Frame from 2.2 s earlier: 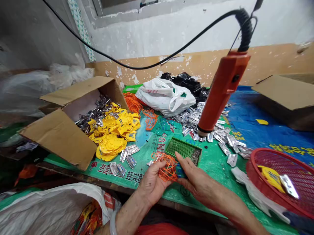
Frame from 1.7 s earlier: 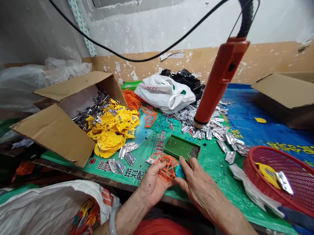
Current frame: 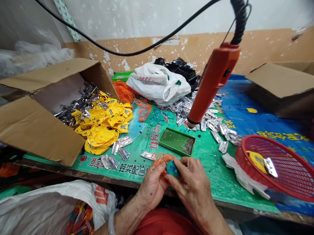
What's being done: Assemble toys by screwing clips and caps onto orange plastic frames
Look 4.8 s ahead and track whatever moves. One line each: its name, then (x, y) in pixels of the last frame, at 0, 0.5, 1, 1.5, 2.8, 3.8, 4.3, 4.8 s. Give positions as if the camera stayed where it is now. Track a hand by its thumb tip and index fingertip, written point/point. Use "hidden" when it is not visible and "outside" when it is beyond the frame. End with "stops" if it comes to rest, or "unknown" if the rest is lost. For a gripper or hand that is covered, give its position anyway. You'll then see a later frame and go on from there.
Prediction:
orange plastic lattice frame: (165, 163) (167, 167) (166, 163) (167, 166) (166, 170) (170, 178) (171, 174) (171, 172)
teal plastic cap: (172, 169) (173, 176) (173, 173) (176, 175) (174, 178) (171, 175) (172, 172) (171, 171)
red electric screwdriver: (212, 85) (212, 85) (212, 85) (212, 85) (212, 85) (205, 77) (208, 100) (209, 102)
left hand: (167, 161)/(171, 159) (177, 175)/(178, 164) (167, 161)/(174, 162) (168, 163)/(177, 162) (178, 180)/(179, 177) (173, 175)/(174, 167) (175, 171)/(176, 163) (175, 170)/(177, 163)
right hand: (169, 173)/(172, 161) (172, 178)/(173, 167) (172, 177)/(173, 165) (173, 177)/(173, 166) (175, 188)/(177, 170) (180, 91)/(186, 79) (182, 109)/(190, 111) (183, 113)/(191, 116)

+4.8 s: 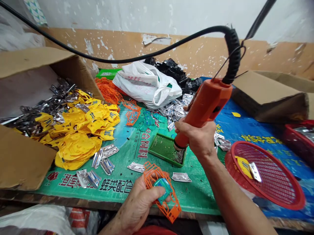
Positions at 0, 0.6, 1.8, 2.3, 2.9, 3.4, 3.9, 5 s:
red electric screwdriver: (203, 111) (207, 113) (201, 117) (231, 108) (227, 169) (211, 172) (207, 175) (253, 136)
right hand: (176, 123)/(185, 125) (177, 126)/(184, 129) (176, 127)/(185, 129) (188, 122)/(195, 120) (198, 170)/(210, 130) (183, 174)/(201, 135) (181, 173)/(194, 138) (217, 140)/(233, 115)

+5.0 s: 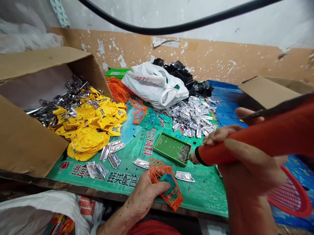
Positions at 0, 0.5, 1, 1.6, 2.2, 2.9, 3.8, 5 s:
orange plastic lattice frame: (165, 183) (166, 181) (164, 180) (163, 179) (164, 179) (167, 173) (161, 168) (164, 175)
teal plastic cap: (168, 183) (165, 179) (164, 179) (163, 178) (163, 177) (168, 172) (162, 167) (165, 173)
red electric screwdriver: (260, 136) (214, 99) (227, 72) (227, 72) (227, 72) (227, 72) (227, 72) (211, 113)
left hand: (172, 185)/(173, 175) (168, 178)/(168, 167) (167, 178)/(168, 167) (165, 175)/(165, 166) (166, 175)/(166, 166) (171, 171)/(170, 161) (165, 164)/(164, 156) (167, 171)/(166, 166)
right hand: (225, 138)/(241, 116) (186, 118)/(192, 119) (172, 147)/(173, 147) (172, 137)/(174, 149) (172, 141)/(176, 156) (179, 146)/(187, 158) (195, 143)/(196, 136) (180, 127)/(186, 129)

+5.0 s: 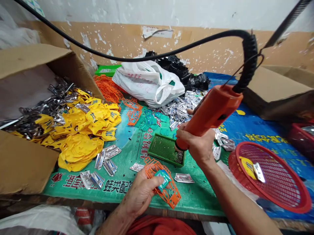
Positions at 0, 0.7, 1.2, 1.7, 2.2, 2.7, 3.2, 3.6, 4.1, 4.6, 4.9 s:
orange plastic lattice frame: (162, 182) (162, 180) (161, 179) (160, 176) (159, 177) (158, 177) (159, 177) (158, 177) (160, 177) stops
teal plastic cap: (163, 180) (163, 177) (162, 176) (160, 173) (159, 172) (159, 173) (159, 174) (158, 174) (161, 174) (164, 176) (164, 176)
red electric screwdriver: (209, 116) (205, 119) (208, 121) (222, 117) (231, 145) (227, 148) (226, 149) (229, 151) (236, 113) (211, 120) (208, 121)
left hand: (165, 178)/(164, 171) (165, 175)/(165, 169) (163, 174)/(163, 165) (162, 171)/(160, 164) (163, 171)/(162, 166) (162, 171)/(162, 167) (162, 173)/(161, 170) (163, 174)/(161, 171) (164, 173)/(163, 170) (165, 171)/(164, 172) (165, 170)/(164, 171)
right hand: (176, 130)/(183, 132) (175, 133)/(182, 137) (176, 133)/(182, 127) (181, 131)/(187, 129) (189, 158)/(206, 117) (180, 159)/(184, 154) (180, 160)/(187, 146) (177, 164)/(191, 133) (186, 133)/(195, 122) (176, 135)/(181, 136) (175, 136)/(181, 136)

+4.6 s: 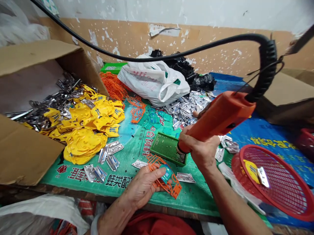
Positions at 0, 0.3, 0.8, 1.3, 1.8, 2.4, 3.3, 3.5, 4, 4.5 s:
orange plastic lattice frame: (164, 176) (164, 175) (164, 175) (163, 174) (161, 176) (162, 176) (161, 181) (161, 181) (159, 190) (154, 197)
teal plastic cap: (165, 174) (165, 174) (165, 172) (165, 170) (164, 169) (164, 168) (164, 173) (163, 172) (161, 185) (155, 194)
red electric screwdriver: (217, 119) (213, 120) (214, 122) (236, 118) hidden (215, 158) hidden hidden hidden (238, 102)
left hand: (167, 169)/(165, 170) (166, 168)/(166, 169) (165, 166)/(163, 167) (162, 165)/(162, 166) (162, 166)/(165, 164) (161, 165)/(164, 165) (165, 168)/(165, 169) (163, 167)/(164, 169) (159, 179)/(162, 174) (153, 187)/(158, 180)
right hand: (180, 134)/(185, 134) (179, 135)/(184, 135) (179, 135)/(184, 133) (189, 132)/(197, 133) (194, 166)/(207, 122) (186, 163)/(200, 124) (175, 179)/(184, 147) (176, 178)/(188, 143) (192, 143)/(199, 144) (197, 164)/(205, 153)

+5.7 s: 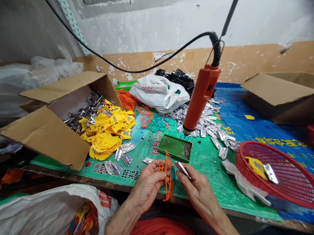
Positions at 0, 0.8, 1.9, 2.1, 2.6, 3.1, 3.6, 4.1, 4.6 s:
orange plastic lattice frame: (167, 175) (169, 173) (172, 164) (173, 170) (176, 172) (179, 173) (180, 176) (184, 173) (184, 173)
silver clip: (184, 170) (177, 180) (175, 182) (171, 186) (178, 185) (180, 191) (182, 195) (185, 188) (185, 191)
left hand: (169, 174)/(166, 163) (175, 176)/(173, 164) (170, 171)/(177, 165) (172, 173)/(179, 169) (176, 190)/(181, 178) (173, 187)/(182, 183) (170, 188)/(181, 189) (172, 187)/(185, 187) (182, 201)/(188, 190)
right hand: (177, 171)/(173, 171) (173, 183)/(173, 157) (188, 184)/(173, 179) (184, 189)/(169, 182) (185, 186)/(178, 188) (185, 191)/(182, 192) (191, 194)/(190, 197) (195, 191)/(190, 190) (195, 191)/(191, 193)

